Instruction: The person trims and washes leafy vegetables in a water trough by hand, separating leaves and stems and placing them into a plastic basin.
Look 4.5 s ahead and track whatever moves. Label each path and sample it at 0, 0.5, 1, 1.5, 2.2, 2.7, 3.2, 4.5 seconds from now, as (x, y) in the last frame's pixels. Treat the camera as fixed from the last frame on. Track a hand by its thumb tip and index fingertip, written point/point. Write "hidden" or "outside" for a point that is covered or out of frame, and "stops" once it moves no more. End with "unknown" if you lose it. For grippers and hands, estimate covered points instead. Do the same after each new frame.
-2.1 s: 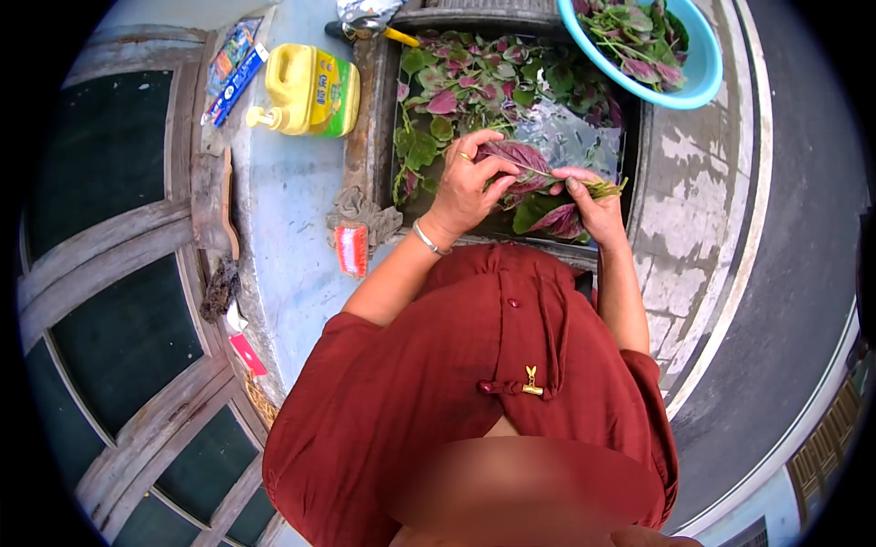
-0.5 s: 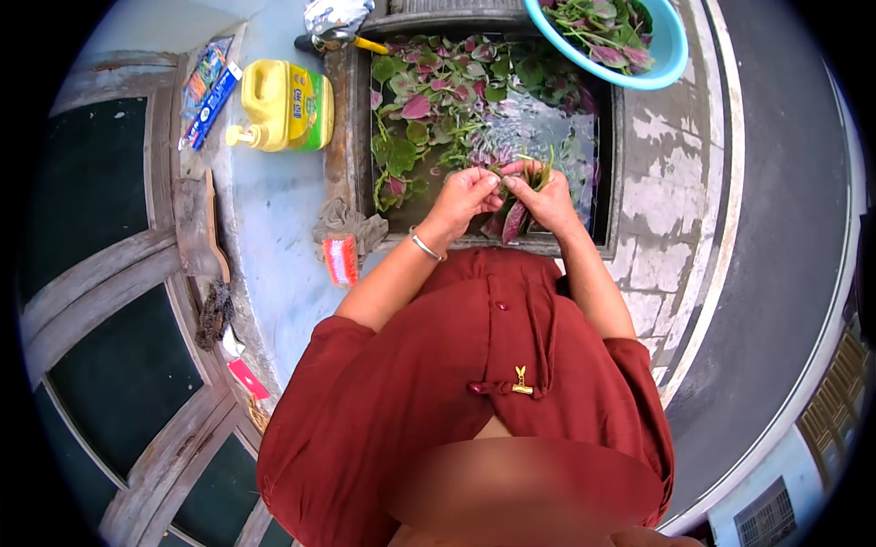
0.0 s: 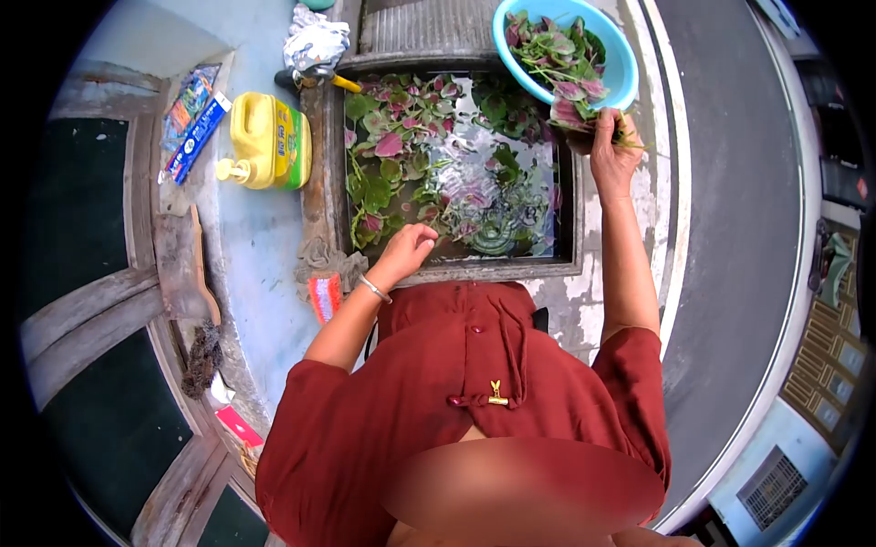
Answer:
bunch of purple and green amaranth leaves: (589, 123) (554, 48) (561, 53) hidden hidden hidden hidden hidden
green leafy amaranth sprig: hidden hidden hidden hidden (412, 221) (434, 222) (436, 210) (467, 209)
left hand: (430, 243)/(432, 235) (442, 259)/(434, 244) (437, 236)/(435, 222) (438, 232)/(437, 215) (395, 219)/(397, 215) (417, 233)/(412, 225) (417, 215)/(419, 209) (445, 202)/(440, 187)
right hand: (605, 111)/(601, 112) (520, 75)/(531, 48) (574, 56)/(567, 36) (494, 161)/(497, 171) (489, 194)/(491, 196) (494, 193)/(492, 203) (494, 201)/(480, 199) (476, 202)/(475, 202)

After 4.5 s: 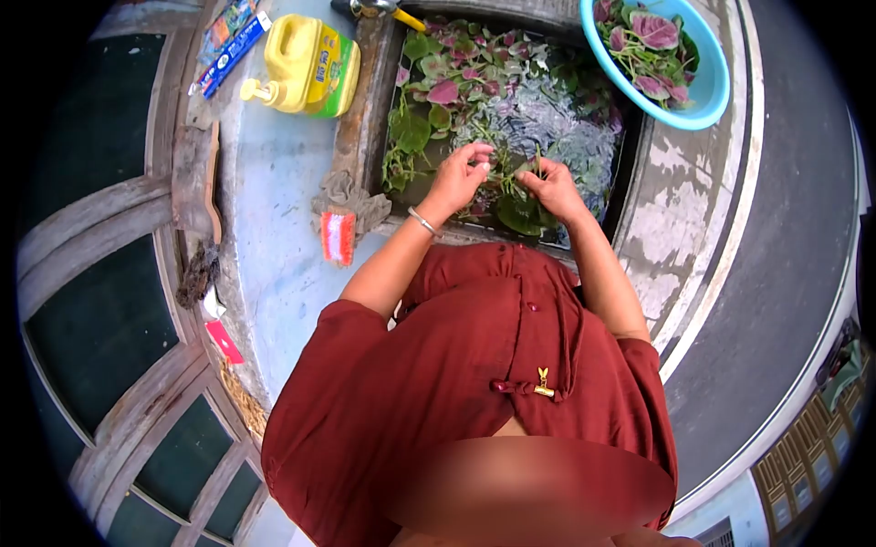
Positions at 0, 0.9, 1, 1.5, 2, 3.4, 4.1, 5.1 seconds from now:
left hand: (485, 167)/(484, 149) (503, 175)/(503, 172) (503, 175)/(503, 170) (510, 181)/(513, 172) (511, 178)/(511, 169) (507, 180)/(506, 175) (505, 165)/(499, 162) (494, 165)/(487, 162)
right hand: (519, 175)/(518, 175) (532, 171)/(537, 179) (531, 174)/(539, 180) (520, 172)/(524, 188) (523, 178)/(517, 175) (522, 169)/(521, 169) (512, 175)/(515, 174) (541, 161)/(535, 164)

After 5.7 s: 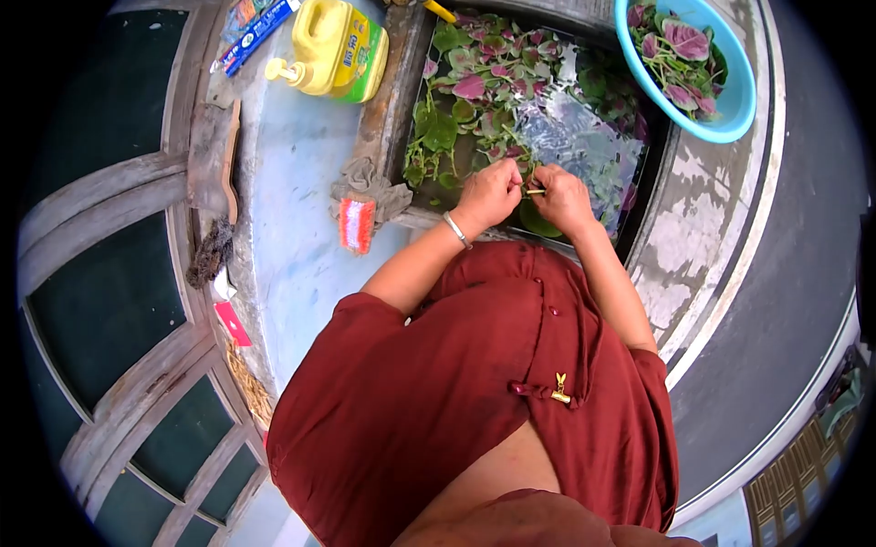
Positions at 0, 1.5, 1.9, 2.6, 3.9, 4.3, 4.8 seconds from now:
green leafy amaranth sprig: (528, 191) (538, 175) (545, 177) (556, 186) (559, 203) stops
left hand: (516, 184)/(513, 179) (527, 157)/(529, 153) (537, 164)/(540, 161) (545, 167)/(545, 165) (560, 172)/(559, 171) (554, 173)/(553, 174) (556, 177)/(555, 177)
right hand: (536, 189)/(538, 183) (578, 178)/(568, 183) (563, 170)/(560, 164) (579, 172)/(574, 178) (565, 184)/(564, 184) (578, 181)/(575, 183) (562, 194)/(564, 189)

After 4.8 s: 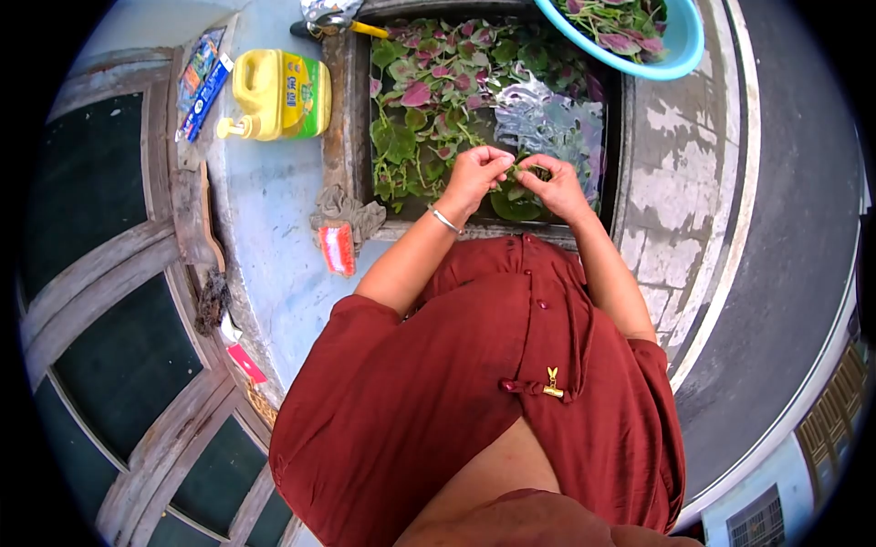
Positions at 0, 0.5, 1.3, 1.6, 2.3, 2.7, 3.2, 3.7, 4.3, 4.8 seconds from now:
handful of purple amaranth leaves and stems: hidden hidden hidden hidden (533, 167) (545, 189) (589, 197) (598, 193) (557, 190) (609, 185)
broad green amaranth leaf: hidden hidden hidden hidden hidden hidden hidden (534, 145) (532, 144) (594, 161)
left hand: (510, 159)/(510, 158) (509, 160)/(509, 162) (494, 197)/(487, 184) (521, 186)/(509, 189) (492, 147)/(519, 143) (516, 170)/(534, 164) (528, 175)/(535, 133) (529, 148)/(531, 144) (524, 148)/(534, 151) (523, 155)/(530, 153)
right hand: (520, 173)/(522, 168) (538, 161)/(539, 167) (579, 163)/(573, 169) (600, 174)/(593, 178) (581, 148)/(577, 155) (543, 154)/(543, 140) (588, 166)/(583, 176) (599, 160)/(593, 164) (546, 174)/(546, 162) (654, 165)/(635, 167)

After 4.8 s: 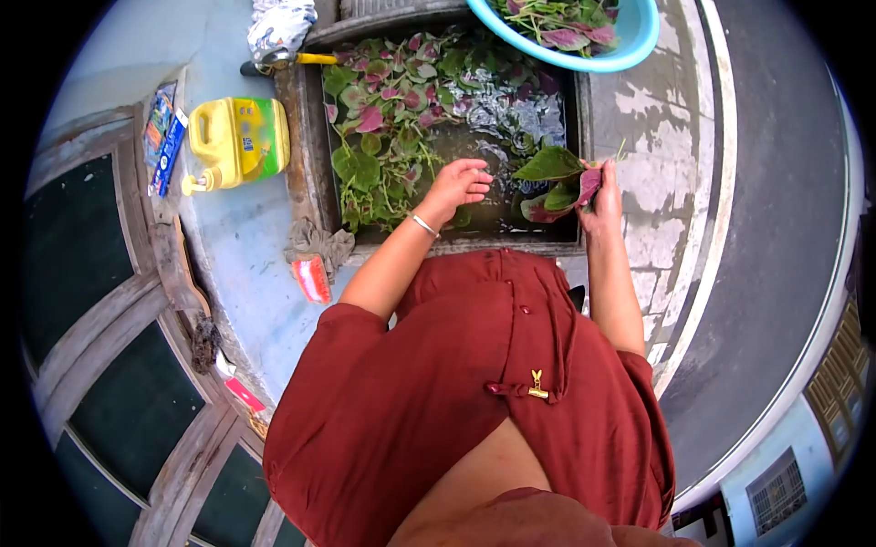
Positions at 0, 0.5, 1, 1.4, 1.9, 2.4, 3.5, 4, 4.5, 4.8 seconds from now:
handful of purple amaranth leaves and stems: (568, 187) (585, 191) (533, 198) (494, 214) (515, 209) (525, 208) (535, 203) (518, 202) (527, 200) (526, 203)
broad green amaranth leaf: (550, 164) (567, 191) hidden hidden hidden hidden hidden hidden hidden hidden
branching amaranth sprig with purple leaves: hidden hidden (468, 169) (465, 178) (478, 173) (495, 182) (481, 170) stops
left hand: (477, 169)/(485, 165) (503, 195)/(516, 185) (438, 186)/(442, 175) (464, 215)/(483, 213) (453, 167)/(461, 144) (487, 171)/(489, 169) (462, 151)/(459, 151) (476, 160)/(471, 158) (478, 163)/(474, 159) (479, 167)/(477, 161)
right hand: (613, 161)/(593, 165) (632, 166)/(613, 161) (530, 164)/(530, 172) (477, 184)/(482, 194) (491, 186)/(493, 185) (509, 180)/(506, 181) (518, 164)/(517, 165) (498, 167)/(503, 164) (504, 161)/(504, 158) (504, 170)/(508, 165)

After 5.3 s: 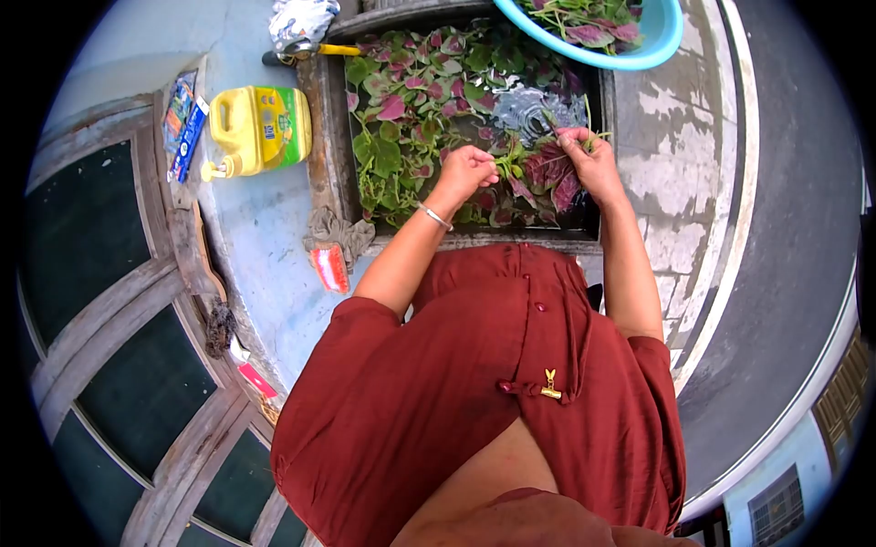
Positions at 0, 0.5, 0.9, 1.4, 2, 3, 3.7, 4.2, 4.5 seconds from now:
handful of purple amaranth leaves and stems: (558, 170) (538, 198) (541, 196) (538, 192) (535, 198) (541, 190) (531, 196) (551, 183) (541, 189)
branching amaranth sprig with purple leaves: (511, 167) (519, 148) (522, 150) (513, 144) (515, 147) (517, 141) (522, 141) (521, 140) (522, 158)
left hand: (494, 164)/(492, 160) (507, 160)/(505, 156) (511, 159)/(508, 156) (497, 154)/(495, 152) (500, 159)/(500, 158) (496, 152)/(495, 146) (507, 153)/(504, 147) (504, 154)/(504, 153) (500, 156)/(503, 159)
right hand: (561, 137)/(560, 139) (523, 162)/(524, 156) (535, 151)/(545, 151) (534, 161)/(536, 153) (518, 175)/(523, 162) (543, 144)/(543, 147) (523, 159)/(521, 156) (552, 146)/(558, 146) (533, 164)/(529, 144)

